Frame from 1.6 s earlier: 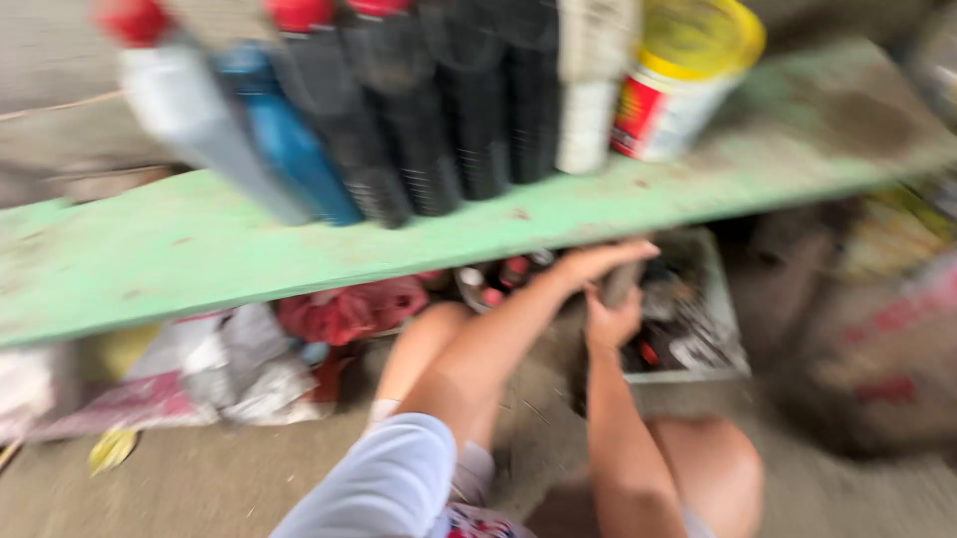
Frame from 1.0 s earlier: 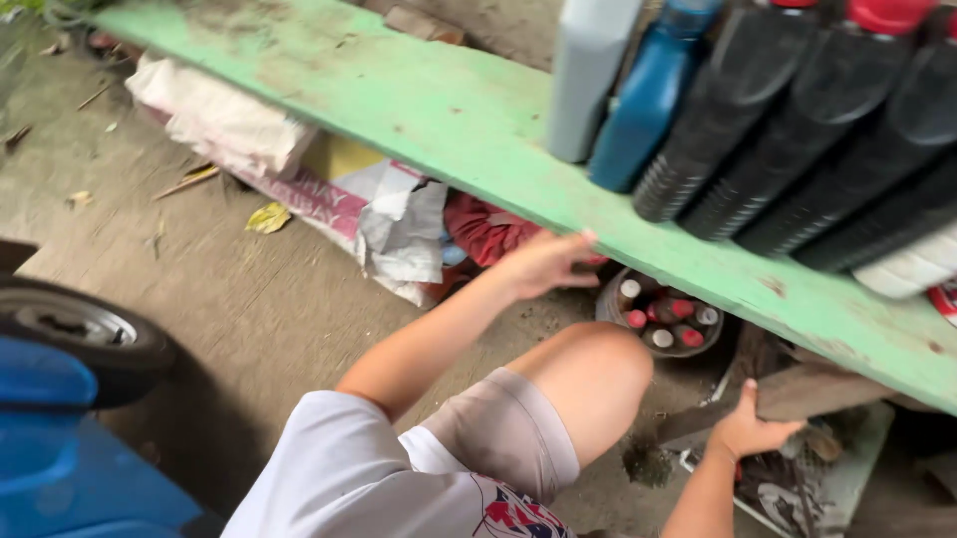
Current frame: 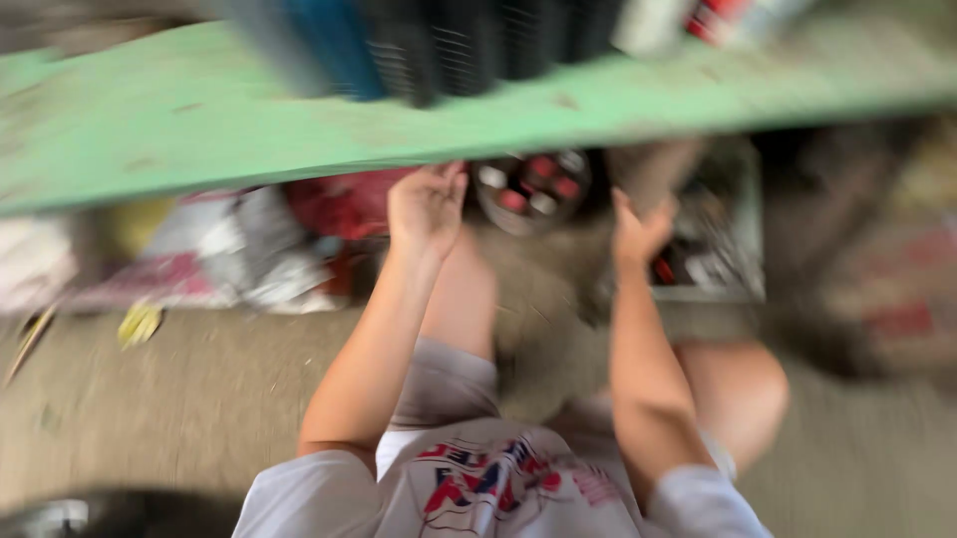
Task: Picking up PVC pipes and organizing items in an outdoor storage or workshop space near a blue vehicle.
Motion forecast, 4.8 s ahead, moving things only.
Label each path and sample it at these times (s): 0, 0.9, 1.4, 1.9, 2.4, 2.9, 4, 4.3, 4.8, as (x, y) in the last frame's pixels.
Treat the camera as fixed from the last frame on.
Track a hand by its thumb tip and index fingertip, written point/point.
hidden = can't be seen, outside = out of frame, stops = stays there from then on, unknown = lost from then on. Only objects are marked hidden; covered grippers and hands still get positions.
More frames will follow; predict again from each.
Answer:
white plastic crate of scrap: (703, 232) (703, 232) (703, 232) (703, 232) (703, 232) (703, 232) (645, 194) (652, 182) (646, 154)
left hand: (439, 176)/(444, 146) (670, 128)/(632, 90) (673, 140)/(631, 109) (674, 146)/(631, 109) (670, 149)/(634, 106) (676, 144)/(653, 98) (638, 183)/(603, 185) (641, 204)/(620, 206) (622, 205)/(625, 208)
right hand: (618, 194)/(647, 205) (687, 225)/(685, 231) (570, 246)/(577, 256) (562, 237)/(570, 238) (563, 243)/(563, 243) (574, 238)/(570, 240) (594, 246)/(612, 253) (613, 227)/(631, 234) (625, 229)/(638, 235)

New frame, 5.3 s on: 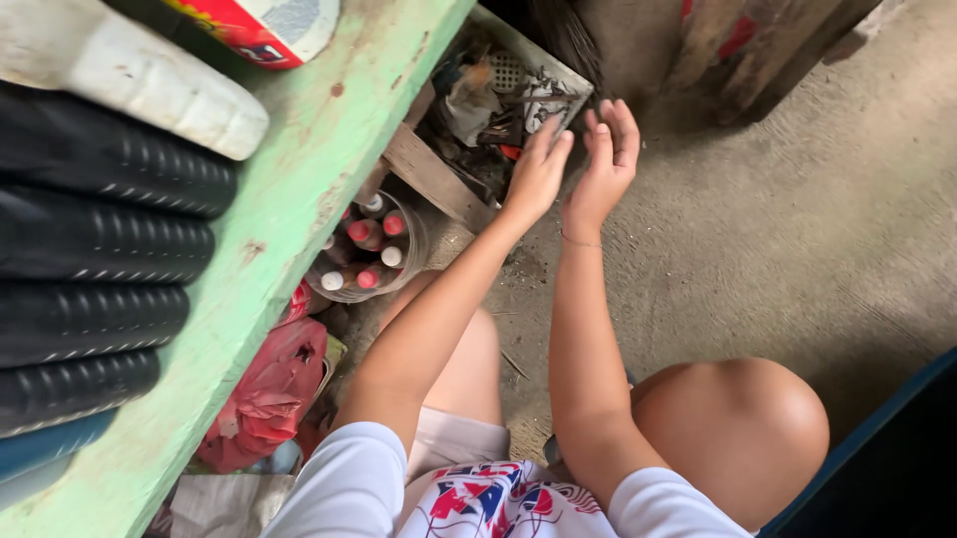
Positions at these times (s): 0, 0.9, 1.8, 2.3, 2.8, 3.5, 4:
round tub of capped bottles: (368, 247) (345, 297) (336, 275) (314, 287) (321, 267) stops
clear bottle with red cap and label: (295, 303) hidden hidden (251, 396) (344, 363) (310, 364) (316, 359)
tin with knotted red plastic bag: (272, 396) (272, 396) (272, 396) (272, 396) (272, 396) (267, 458) (278, 447)
left hand: (566, 133)/(556, 114) (371, 301)/(375, 288) (276, 353)/(269, 354) (300, 362)/(268, 364) (337, 347)/(309, 348) (339, 388)/(338, 388) (359, 381)/(355, 387)
right hand: (605, 127)/(618, 103) (310, 316)/(309, 302) (335, 310)/(328, 302) (328, 353)/(277, 321) (334, 345)/(310, 332) (318, 349)/(298, 338) (316, 346)/(296, 337)

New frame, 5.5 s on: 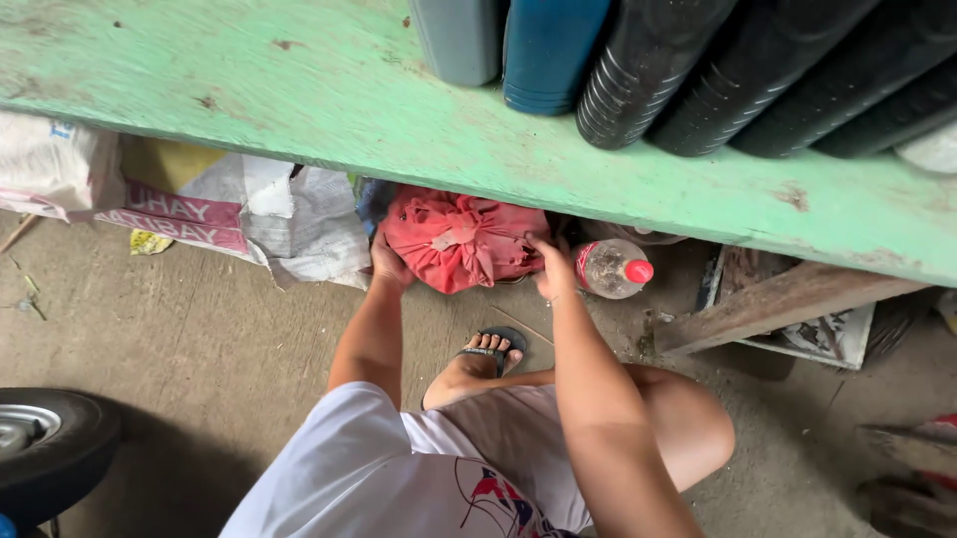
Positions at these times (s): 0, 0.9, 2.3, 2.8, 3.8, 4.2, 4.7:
clear bottle with red cap and label: (610, 269) (610, 269) (610, 269) (633, 264) (607, 243) (575, 207) (567, 187)
tin with knotted red plastic bag: (464, 239) (474, 219) (472, 182) (486, 199) stops
left hand: (385, 216)/(410, 201) (397, 220)/(421, 202) (504, 190)/(506, 185) (596, 270)/(582, 225) (560, 255)/(561, 243) (567, 216)/(538, 202) (570, 204)/(577, 197)
right hand: (526, 238)/(538, 228) (540, 216)/(544, 206) (568, 254)/(578, 210) (642, 265)/(655, 243) (608, 236)/(633, 218) (580, 236)/(586, 214) (590, 246)/(600, 230)

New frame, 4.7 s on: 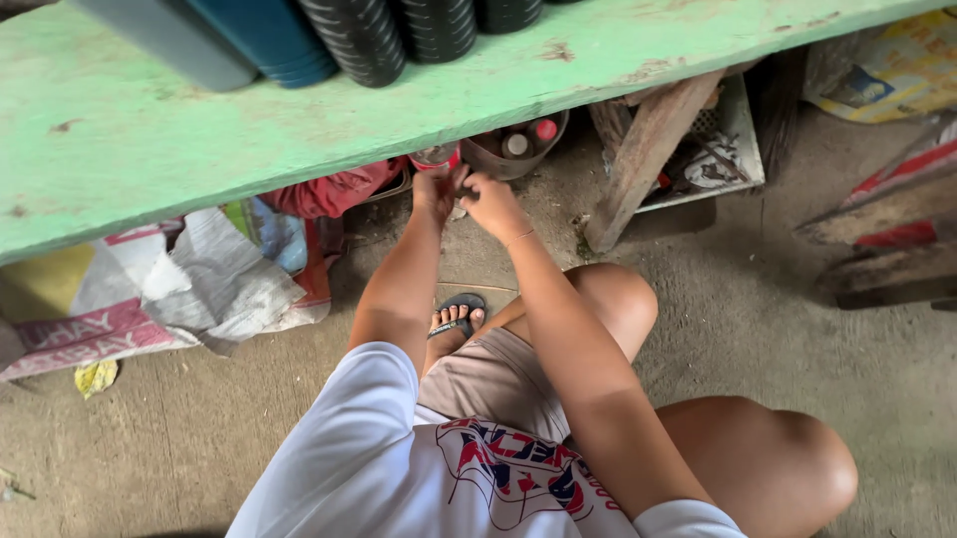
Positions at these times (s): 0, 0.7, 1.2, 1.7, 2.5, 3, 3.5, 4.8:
round tub of capped bottles: (516, 142) (516, 142) (504, 152) (590, 110) stops
clear bottle with red cap and label: (435, 155) hidden hidden hidden hidden (529, 81) stops
flat brown scrap piece: hidden (450, 205) (450, 205) (450, 205) (514, 253) outside outside outside
small stained white plastic bag: hidden hidden hidden hidden hidden (769, 169) (769, 169) (760, 139)
left hand: (445, 170)/(453, 161) (410, 125)/(419, 117) (424, 152)/(431, 149) (439, 242)/(412, 209) (494, 258)/(491, 244) (762, 299)/(773, 258) (788, 252)/(788, 241) (818, 101)/(838, 92)
right hand: (462, 199)/(465, 181) (460, 226)/(464, 208) (499, 180)/(501, 176) (485, 215)/(497, 206) (519, 229)/(529, 200) (774, 309)/(813, 280) (875, 314)/(879, 311) outside

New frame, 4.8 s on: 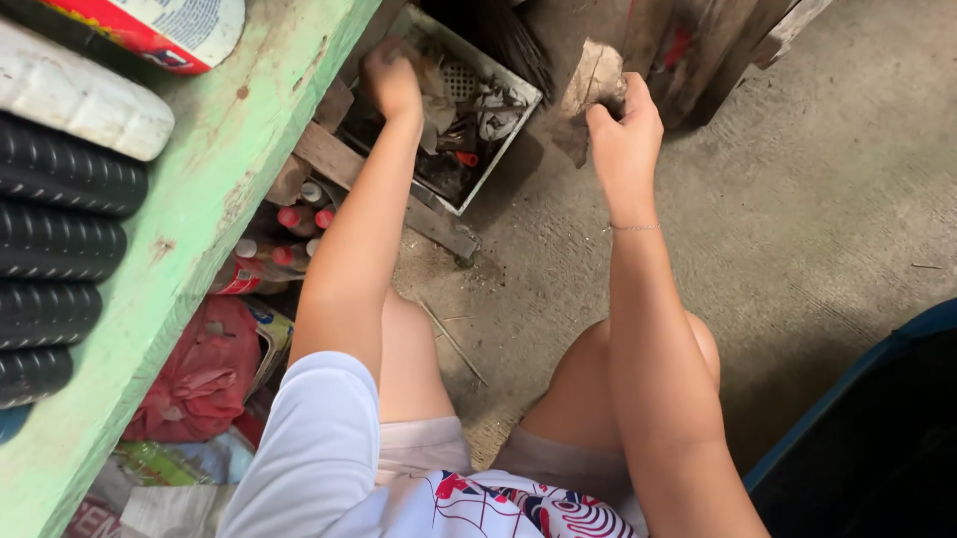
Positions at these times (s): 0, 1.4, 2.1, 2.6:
flat brown scrap piece: (591, 90) (602, 208) (552, 210) hidden
small stained white plastic bag: (429, 93) (554, 228) (565, 236) (565, 257)
left hand: (395, 60)/(395, 39) (520, 214)/(528, 206) (556, 229)/(563, 209) (542, 285)/(550, 199)
right hand: (597, 102)/(607, 75) (583, 221)/(572, 207) (553, 232)/(543, 204) (556, 254)/(541, 232)

